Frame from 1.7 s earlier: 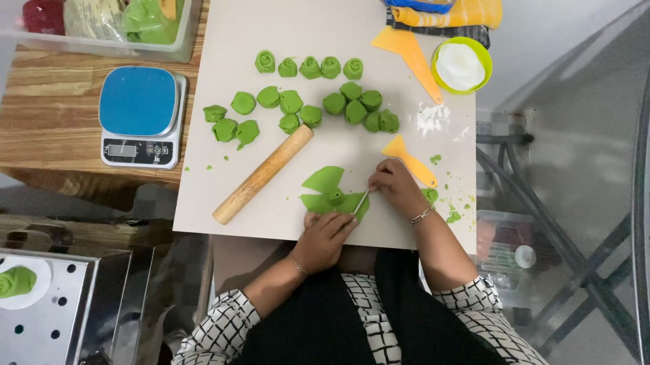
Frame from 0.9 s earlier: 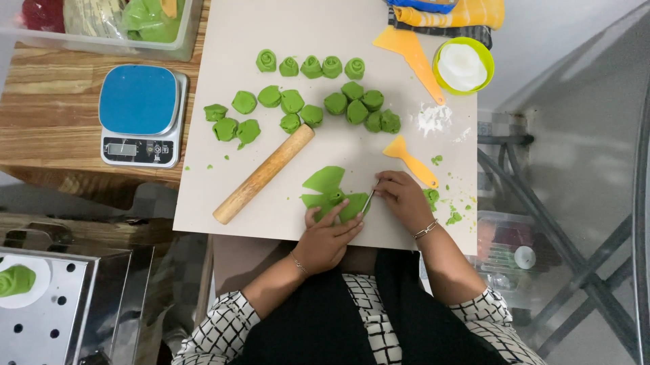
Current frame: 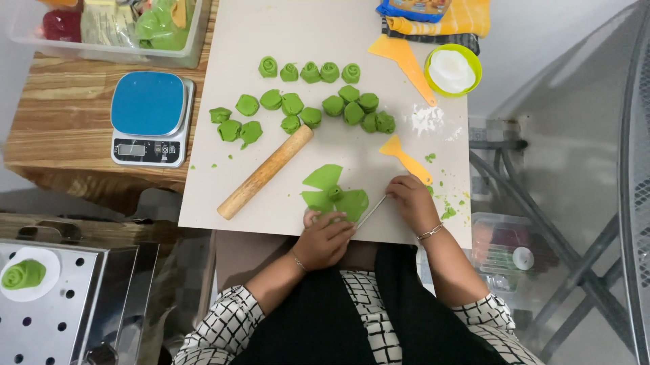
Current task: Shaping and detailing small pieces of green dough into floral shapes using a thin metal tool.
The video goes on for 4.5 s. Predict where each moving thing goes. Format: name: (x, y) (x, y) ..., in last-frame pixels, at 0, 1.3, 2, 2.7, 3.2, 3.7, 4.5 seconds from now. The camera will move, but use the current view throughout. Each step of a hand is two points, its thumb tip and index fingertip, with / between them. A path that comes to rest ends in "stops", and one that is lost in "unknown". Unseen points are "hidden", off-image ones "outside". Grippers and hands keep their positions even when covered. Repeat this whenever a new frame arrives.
thin metal rod: (371, 212) (364, 201) (367, 203) (363, 202) (363, 205) (333, 205) (322, 194)
left hand: (346, 239)/(356, 230) (348, 234)/(355, 225) (351, 239)/(357, 224) (345, 234)/(355, 221) (343, 236)/(354, 225) (293, 214)/(302, 202) (319, 215)/(318, 190)
right hand: (391, 191)/(388, 192) (372, 184)/(375, 188) (377, 183)/(377, 188) (373, 184)/(374, 187) (377, 185)/(375, 190) (368, 206)/(369, 209) (348, 213)/(341, 210)

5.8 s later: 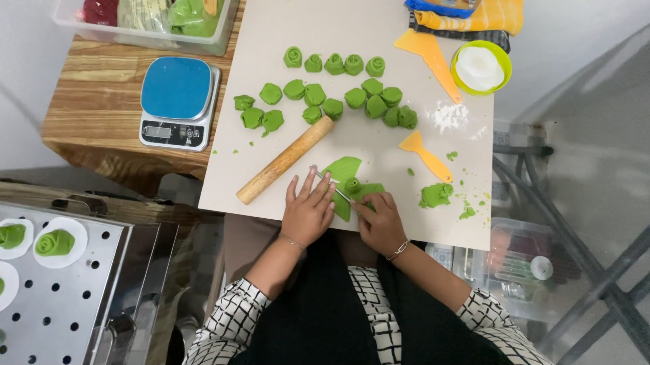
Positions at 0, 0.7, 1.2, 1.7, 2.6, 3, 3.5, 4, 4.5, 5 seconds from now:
left hand: (333, 202)/(337, 184) (335, 202)/(339, 186) (332, 200)/(338, 186) (331, 202)/(335, 189) (348, 199)/(331, 187) (348, 201)/(314, 169) (344, 203)/(315, 173) (346, 199)/(314, 175) (342, 204)/(311, 179) (343, 206)/(313, 177)
right hand: (365, 212)/(353, 204) (364, 210)/(352, 204) (362, 210)/(349, 199) (361, 212)/(346, 203) (359, 212)/(350, 207) (359, 213)/(350, 209) (357, 214)/(349, 211) (360, 213)/(350, 209) (356, 218)/(347, 215) (355, 218)/(347, 217)

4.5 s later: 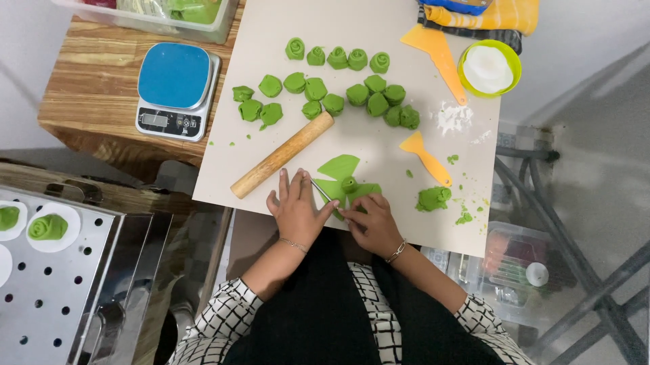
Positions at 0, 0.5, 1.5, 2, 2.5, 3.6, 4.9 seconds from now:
thin metal rod: (327, 198) (327, 198) (325, 200) (324, 202) (330, 199) (338, 188) (337, 188)
left hand: (337, 204)/(306, 177) (337, 206)/(309, 175) (337, 208)/(306, 178) (333, 212)/(304, 179) (318, 200)/(302, 177) (343, 204)/(333, 176) (339, 204)/(339, 180)
right hand: (350, 218)/(341, 216) (349, 219)/(341, 217) (345, 224)/(340, 218) (340, 230)/(341, 224) (352, 219)/(349, 214) (369, 212)/(357, 199) (366, 215)/(354, 201)

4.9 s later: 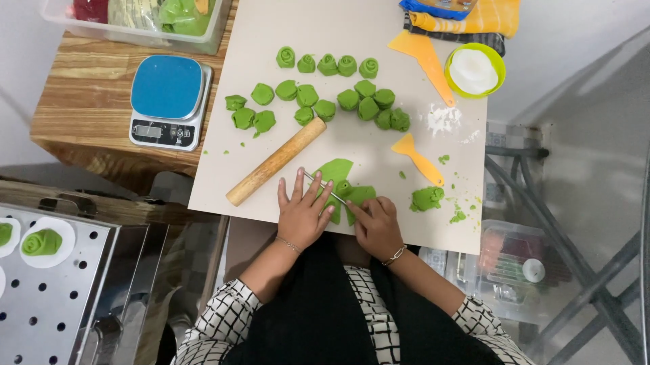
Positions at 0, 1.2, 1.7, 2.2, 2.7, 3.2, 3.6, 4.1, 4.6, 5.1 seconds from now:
left hand: (334, 207)/(332, 183) (334, 209)/(335, 186) (332, 208)/(333, 189) (331, 207)/(332, 190) (325, 206)/(331, 191) (326, 205)/(330, 193) stops

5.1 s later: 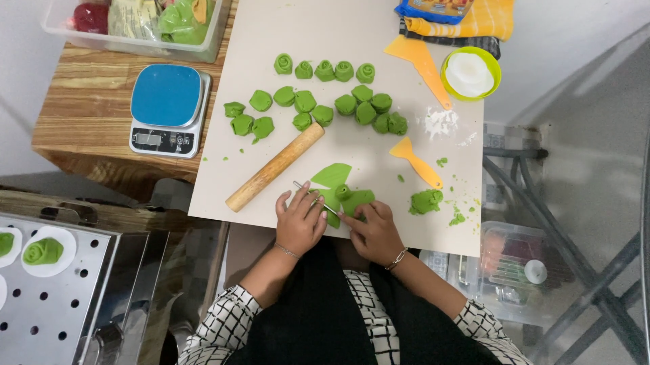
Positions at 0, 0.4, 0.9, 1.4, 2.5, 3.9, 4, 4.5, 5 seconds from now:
thin metal rod: (323, 204) (322, 203) (321, 204) (321, 206) (318, 209) (371, 163) (370, 158) stops
left hand: (325, 210)/(324, 200) (324, 210)/(324, 200) (323, 211)/(323, 201) (322, 210)/(322, 202) (323, 221)/(322, 202) (335, 243)/(340, 226) (335, 241)/(340, 226) (358, 238)/(362, 213) (359, 241)/(361, 215)
right hand: (355, 226)/(341, 218) (355, 226)/(339, 218) (354, 228)/(340, 219) (353, 230)/(338, 220) (349, 230)/(345, 227) (400, 195)/(393, 186) (393, 194)/(388, 184) (426, 182)/(428, 174) (431, 178)/(432, 170)

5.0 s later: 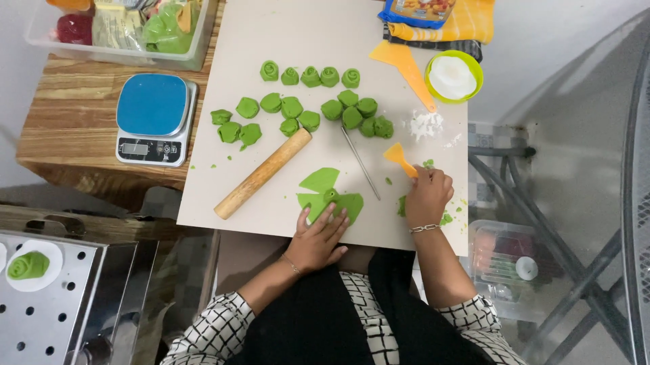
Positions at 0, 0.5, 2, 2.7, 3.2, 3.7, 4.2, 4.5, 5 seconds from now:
small orange scraper: (404, 163) (389, 197) (372, 224) (362, 231) (374, 211) (362, 197) (352, 209) (361, 216) (361, 216)
left hand: (348, 246)/(349, 219) (347, 243)/(347, 217) (340, 244)/(340, 219) (344, 229)/(347, 218) (343, 219)/(346, 217) (336, 220)/(337, 214) (329, 216)/(337, 207) (326, 214)/(332, 206) (322, 207)/(322, 201)
right hand: (418, 180)/(418, 172) (395, 207)/(394, 195) (379, 229)/(377, 221) (363, 235)/(363, 226) (377, 216)/(378, 209) (358, 213)/(354, 199) (354, 202)/(347, 195) (347, 192)/(346, 196) (337, 191)/(339, 182)

